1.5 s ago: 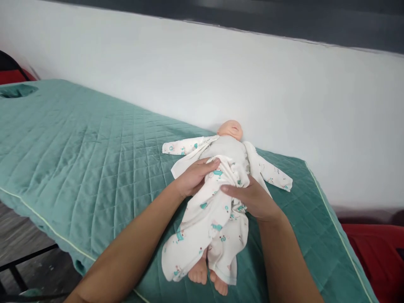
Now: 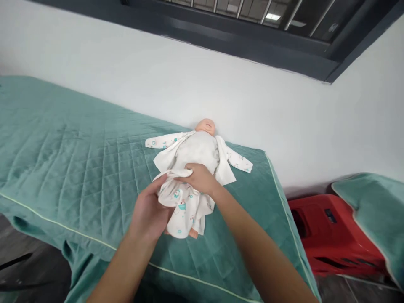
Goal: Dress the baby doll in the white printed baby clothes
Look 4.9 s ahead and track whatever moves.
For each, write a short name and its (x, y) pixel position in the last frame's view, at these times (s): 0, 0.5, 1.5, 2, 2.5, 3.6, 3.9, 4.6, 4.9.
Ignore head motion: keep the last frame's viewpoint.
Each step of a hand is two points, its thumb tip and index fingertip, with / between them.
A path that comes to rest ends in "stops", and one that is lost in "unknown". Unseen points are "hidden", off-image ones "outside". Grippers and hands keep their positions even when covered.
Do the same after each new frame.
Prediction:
white printed baby pants: (183, 202) (187, 211) (184, 218) (185, 211) (180, 209) (186, 190) (188, 190) (189, 193) (189, 188)
left hand: (171, 177)/(178, 170) (170, 229)/(168, 223) (157, 225)/(164, 228) (161, 200)/(164, 202) (165, 177)/(169, 176) (173, 158)/(177, 157) (171, 161)/(177, 158) (191, 174)/(190, 172) (191, 148)/(188, 152)
right hand: (176, 177)/(183, 178) (186, 186)/(182, 187) (187, 197)/(185, 196) (186, 192)/(188, 193) (180, 192)/(186, 191) (206, 165)/(207, 172) (205, 168)/(208, 172) (204, 166)/(209, 173) (211, 161)/(213, 170)

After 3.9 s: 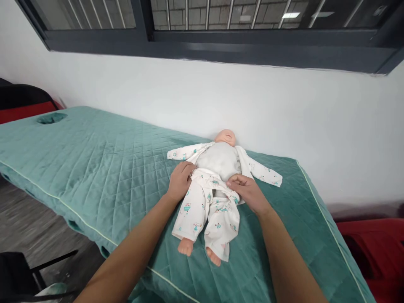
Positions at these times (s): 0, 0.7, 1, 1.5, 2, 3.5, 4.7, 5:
left hand: (191, 173)/(197, 171) (211, 189)/(210, 187) (211, 161)/(207, 165) (202, 161)/(199, 164) (198, 174)/(197, 170) (199, 168)/(198, 167) (209, 171)/(210, 168) (211, 170)/(211, 167)
right hand: (226, 183)/(229, 187) (225, 181)/(230, 188) (232, 175)/(234, 184) (240, 172)/(244, 175) (235, 183)/(240, 184) (237, 186)/(237, 183) (233, 183)/(229, 180) (234, 184)/(229, 182)

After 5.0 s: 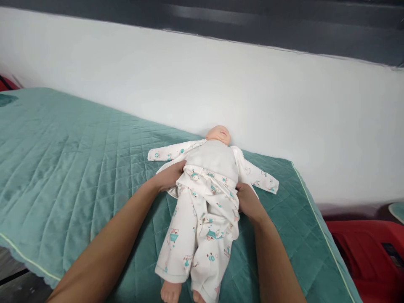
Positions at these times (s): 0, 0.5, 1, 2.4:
left hand: (199, 179)/(200, 173) (189, 172)/(187, 169) (194, 174)/(197, 170) (186, 173)/(186, 169)
right hand: (227, 193)/(220, 189) (233, 192)/(226, 191) (224, 185)/(227, 180) (233, 182)/(235, 185)

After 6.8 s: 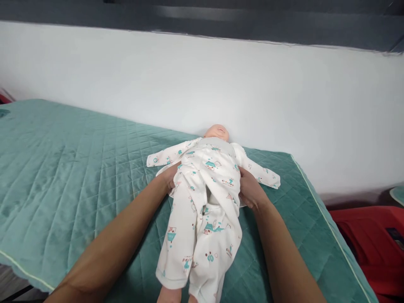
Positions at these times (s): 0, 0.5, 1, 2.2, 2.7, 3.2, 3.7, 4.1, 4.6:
white printed baby pants: (203, 215) (206, 216) (210, 216) (205, 217) (206, 204) (208, 206) (208, 203) (207, 204) (208, 207)
right hand: (227, 176)/(224, 167) (227, 175)/(227, 175) (236, 174)/(232, 173) (224, 169)/(230, 171) (223, 151)/(231, 160) (231, 153)/(234, 159) (237, 153)/(237, 159) (235, 154)/(238, 160) (235, 153)/(232, 151)

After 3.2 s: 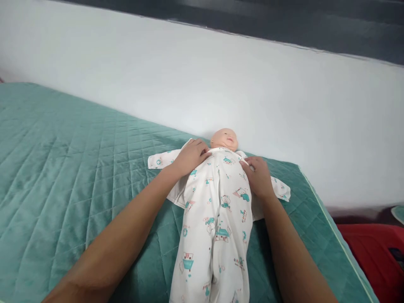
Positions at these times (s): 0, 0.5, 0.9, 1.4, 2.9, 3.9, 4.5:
white printed baby pants: (215, 219) (215, 214) (214, 215) (214, 219) (218, 247) (215, 230) (214, 252)
left hand: (210, 153)/(207, 156) (205, 145)/(202, 152) (208, 147)/(204, 152) (205, 151)/(211, 152) outside outside outside
right hand: (242, 161)/(244, 168) (248, 162)/(247, 168) (246, 163)/(249, 169) (246, 161)/(241, 159) outside outside outside

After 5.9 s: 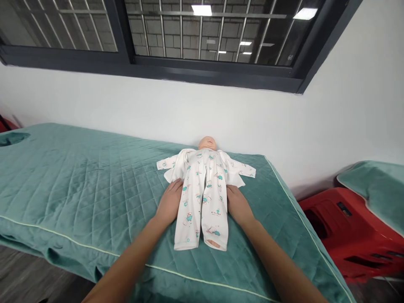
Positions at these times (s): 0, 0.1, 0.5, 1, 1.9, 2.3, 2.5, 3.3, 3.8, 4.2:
left hand: (184, 195)/(189, 185) (189, 193)/(194, 186) (194, 193)/(198, 186) (190, 187)/(192, 184) (172, 179)/(168, 177) (167, 175)/(166, 177) (161, 172)/(161, 176) (163, 173)/(163, 176) (165, 173)/(165, 177) (165, 173)/(167, 179)
right hand: (228, 195)/(221, 193) (227, 192)/(221, 190) (228, 191)/(222, 192) (232, 199)/(226, 202) (248, 179)/(245, 178) (230, 181)/(232, 182) (236, 177)/(239, 181) (226, 168)/(225, 163) (219, 186)/(216, 181) (216, 187)/(214, 191)

